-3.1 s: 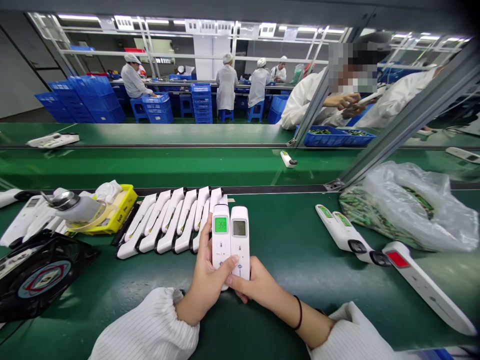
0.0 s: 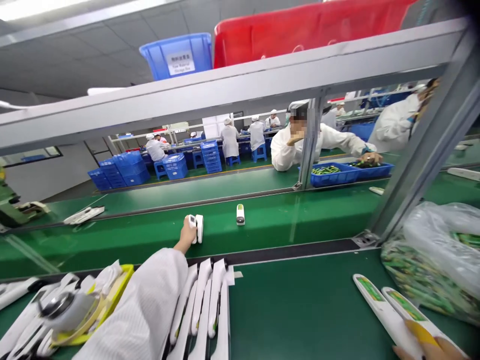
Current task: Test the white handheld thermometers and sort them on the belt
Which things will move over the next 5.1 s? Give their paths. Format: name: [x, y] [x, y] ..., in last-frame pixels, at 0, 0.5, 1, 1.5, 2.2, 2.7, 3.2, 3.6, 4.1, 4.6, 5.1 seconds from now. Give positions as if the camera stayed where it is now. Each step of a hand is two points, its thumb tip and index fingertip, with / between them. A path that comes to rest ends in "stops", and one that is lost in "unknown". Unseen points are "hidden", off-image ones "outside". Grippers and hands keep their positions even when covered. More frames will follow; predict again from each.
white handheld thermometer: [192, 228] [118, 231] stops
white handheld thermometer: [199, 228] [123, 232] stops
white handheld thermometer: [240, 214] [232, 215] [219, 231] [209, 345] outside outside outside outside outside outside [20, 324]
white handheld thermometer: [386, 315] [402, 332] [426, 358] [290, 345] outside outside outside outside outside outside [174, 339]
left hand: [198, 221]/[194, 217] [225, 215]/[223, 213] [200, 212]/[211, 214] [204, 326]/[212, 307] outside/[228, 313] outside/[220, 310] outside/[213, 312] outside/[216, 312] outside/[214, 312] outside/[151, 357] [30, 348]/[34, 331]

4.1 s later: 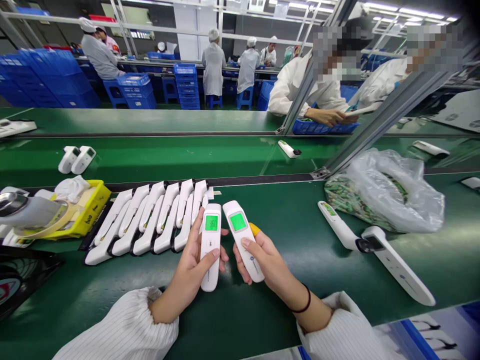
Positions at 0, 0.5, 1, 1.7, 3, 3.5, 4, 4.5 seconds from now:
white handheld thermometer: [211, 247] [151, 284] outside [76, 177] [96, 182] [93, 180] [92, 182] [76, 175]
white handheld thermometer: [244, 241] [239, 239] [167, 220] [104, 179] [114, 185] [112, 187] [111, 190] [119, 175]
left hand: [221, 246]/[200, 209] [165, 296]/[145, 234] outside [79, 191]/[76, 185] [98, 194]/[96, 188] [94, 193]/[92, 188] [95, 192]/[92, 188] [85, 184]/[83, 182]
right hand: [240, 237]/[240, 251] [229, 237]/[232, 245] [157, 213]/[166, 227] [80, 202]/[90, 200] [94, 193]/[97, 199] [93, 194]/[96, 199] [91, 194]/[94, 200] [94, 174]/[95, 180]

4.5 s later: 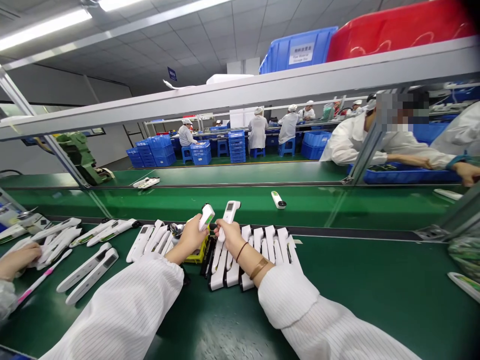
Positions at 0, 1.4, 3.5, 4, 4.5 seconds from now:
white handheld thermometer: [205, 217] [330, 218] [381, 328] [349, 302] [325, 283]
white handheld thermometer: [228, 219] [361, 229] outside [476, 311] [476, 311]
white handheld thermometer: hidden hidden [374, 201] [374, 201] [363, 201]
left hand: [210, 224]/[207, 223] [357, 237]/[341, 229] [418, 327]/[391, 329] unknown
right hand: [215, 217]/[214, 222] [364, 237]/[332, 242] [443, 302]/[455, 311] [398, 229]/[408, 232] [361, 205]/[371, 205]

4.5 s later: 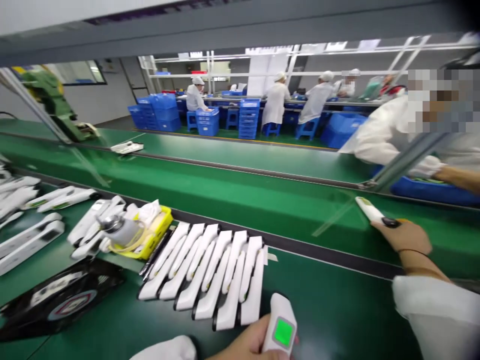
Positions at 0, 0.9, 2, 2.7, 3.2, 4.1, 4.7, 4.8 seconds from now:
white handheld thermometer: [279, 335] [257, 338] [243, 333] [252, 345] [254, 344] [264, 342] [201, 302] [185, 316]
white handheld thermometer: [373, 213] [329, 320] [329, 350] [322, 343] [331, 336] outside [275, 270] [233, 238]
left hand: [286, 358]/[294, 336] outside outside/[254, 292] outside/[254, 298] outside/[252, 297] outside/[249, 299] outside/[146, 275] outside/[123, 285]
right hand: [371, 221]/[386, 224] [340, 348]/[330, 341] [340, 358]/[332, 356] outside outside outside [225, 300]/[231, 290] [188, 271]/[195, 270]

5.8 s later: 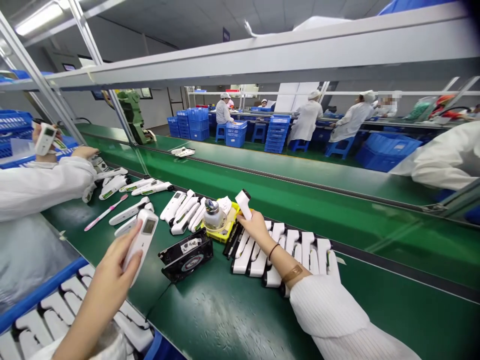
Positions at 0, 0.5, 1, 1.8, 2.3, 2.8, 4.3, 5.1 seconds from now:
white handheld thermometer: [139, 245] [153, 249] [148, 261] [148, 261] [148, 261] [148, 261] hidden hidden
white handheld thermometer: [244, 205] [237, 209] [237, 210] [233, 212] [268, 202] [344, 234] hidden hidden
left hand: [142, 248]/[140, 223] [162, 238]/[168, 228] [237, 224]/[235, 222] [238, 225]/[236, 222] [242, 222]/[244, 215] [308, 246]/[299, 247] outside outside
right hand: [238, 215]/[239, 215] [236, 221]/[235, 219] [238, 223]/[237, 222] [243, 226]/[239, 225] [255, 213]/[256, 215] [319, 239]/[311, 238] unknown

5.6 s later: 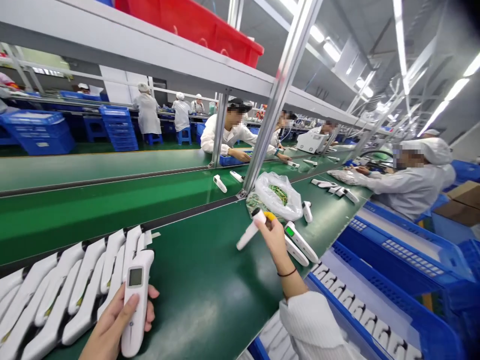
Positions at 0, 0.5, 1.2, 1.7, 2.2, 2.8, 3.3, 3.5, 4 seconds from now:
white handheld thermometer: [136, 302] [128, 301] [130, 315] [135, 300] [135, 302] [137, 298] [110, 306] [109, 308] [115, 307]
white handheld thermometer: [251, 230] [187, 258] [197, 262] [172, 275] [170, 281] [172, 276] [149, 289] stops
left hand: [142, 290]/[151, 291] [134, 289]/[143, 286] [135, 290]/[135, 266] [139, 301]/[121, 265] [139, 301]/[121, 268] [134, 300]/[119, 268] [131, 299]/[89, 272] [128, 300]/[88, 272] [134, 299]/[98, 272]
right hand: [253, 218]/[254, 218] [174, 249]/[177, 251] [184, 248]/[182, 257] [158, 284]/[154, 284] [162, 284]/[153, 285] [159, 287]/[153, 283] [132, 319]/[140, 333] [129, 326]/[134, 335] [117, 345]/[121, 347]

